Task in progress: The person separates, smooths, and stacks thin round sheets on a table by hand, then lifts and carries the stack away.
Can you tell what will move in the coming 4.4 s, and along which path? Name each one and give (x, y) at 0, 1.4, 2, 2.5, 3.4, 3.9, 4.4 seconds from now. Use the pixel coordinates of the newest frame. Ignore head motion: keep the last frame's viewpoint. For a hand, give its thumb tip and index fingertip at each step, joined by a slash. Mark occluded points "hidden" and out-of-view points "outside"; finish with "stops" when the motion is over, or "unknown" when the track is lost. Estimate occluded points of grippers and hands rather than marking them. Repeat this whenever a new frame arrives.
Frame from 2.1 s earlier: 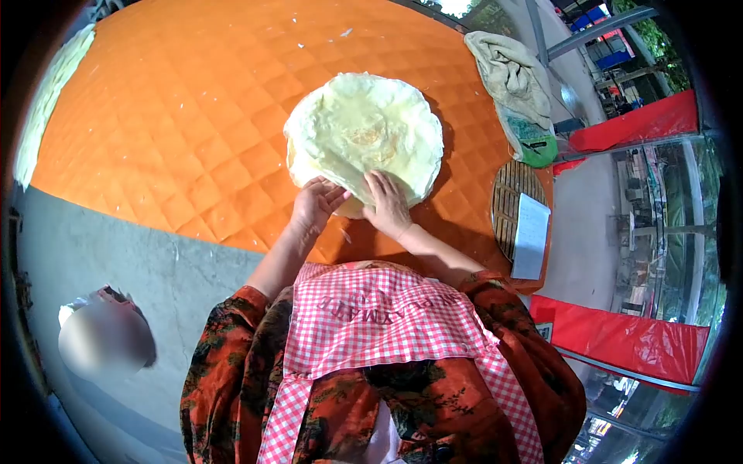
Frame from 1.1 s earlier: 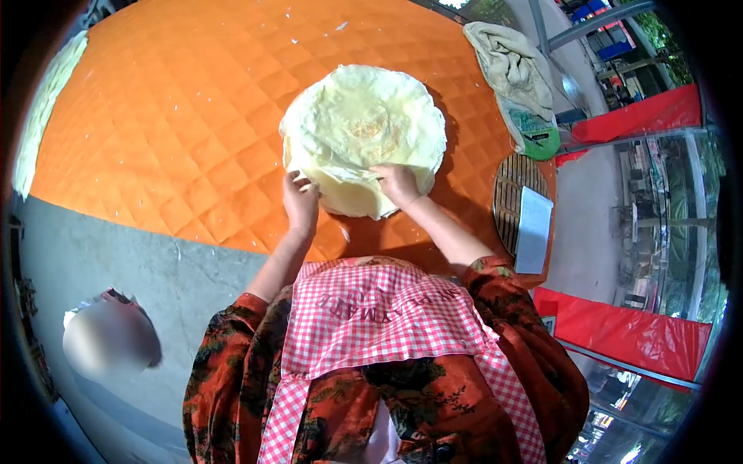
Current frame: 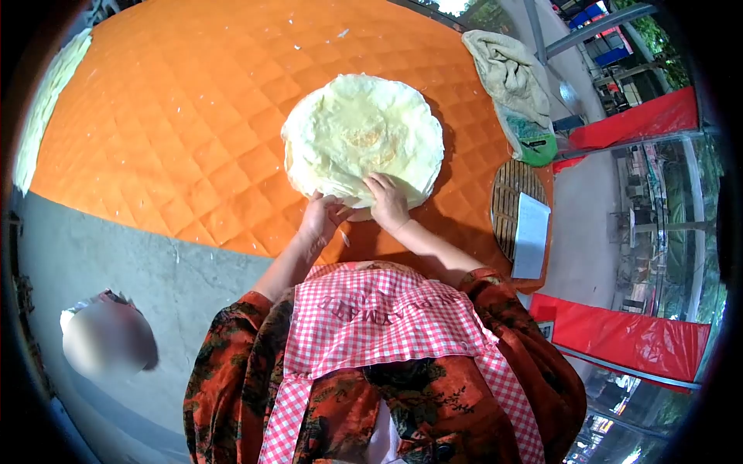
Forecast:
stack of thin round flatbread sheets: (363, 143) (359, 141) (359, 145) (383, 93) (365, 146) (384, 69) (370, 141)
left hand: (335, 199)/(333, 183) (292, 175)/(285, 170) (321, 191)/(328, 189) (315, 203)/(305, 195) (314, 186)/(321, 184) (318, 198)/(309, 190) (325, 197)/(324, 194)
right hand: (376, 191)/(368, 175) (376, 183)/(367, 175) (357, 213)/(360, 177) (425, 125)/(413, 110) (360, 212)/(360, 184) (439, 92)/(425, 80) (390, 182)/(381, 174)

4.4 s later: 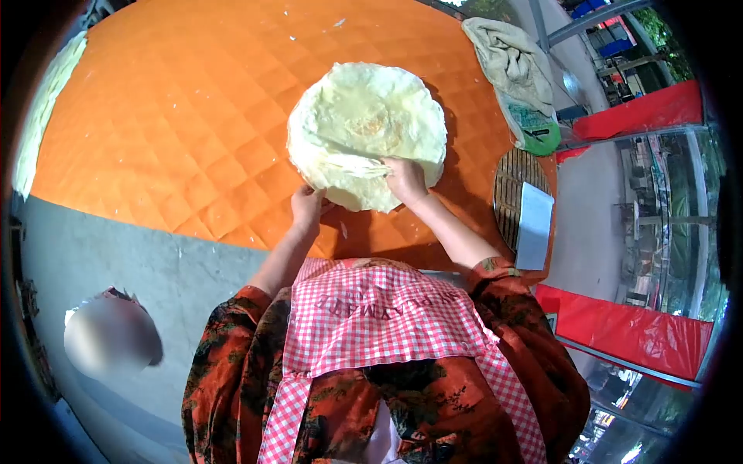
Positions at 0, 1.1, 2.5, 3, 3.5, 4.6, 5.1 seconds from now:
stack of thin round flatbread sheets: (367, 130) (363, 71) (360, 165) (359, 170) (353, 169) (337, 52) (344, 136)
left hand: (322, 188)/(322, 185) (325, 187)/(321, 179) (320, 215)/(318, 200) (325, 221)/(317, 200) (318, 217)/(312, 199) (234, 158)/(284, 146) (255, 144)/(281, 146)
right hand: (388, 172)/(378, 164) (411, 102)/(413, 96) (378, 125)/(385, 110) (394, 120)/(403, 106) (351, 111)/(351, 96) (465, 32)/(460, 16) (412, 161)/(404, 154)

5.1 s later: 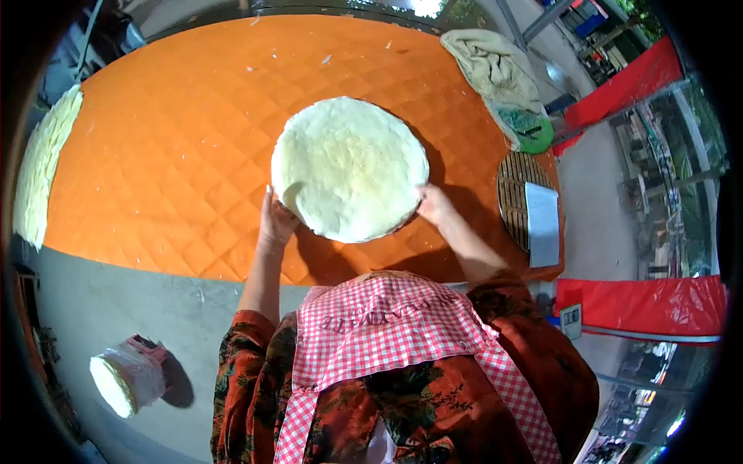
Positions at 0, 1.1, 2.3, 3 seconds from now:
stack of thin round flatbread sheets: (349, 169) (368, 172) (428, 381) (400, 461)
left hand: (269, 187)/(292, 186) (306, 165)/(315, 166) (452, 331)/(450, 324) (428, 445)/(428, 441)
right hand: (416, 183)/(408, 177) (429, 168)/(418, 166) (411, 422)/(413, 414) outside

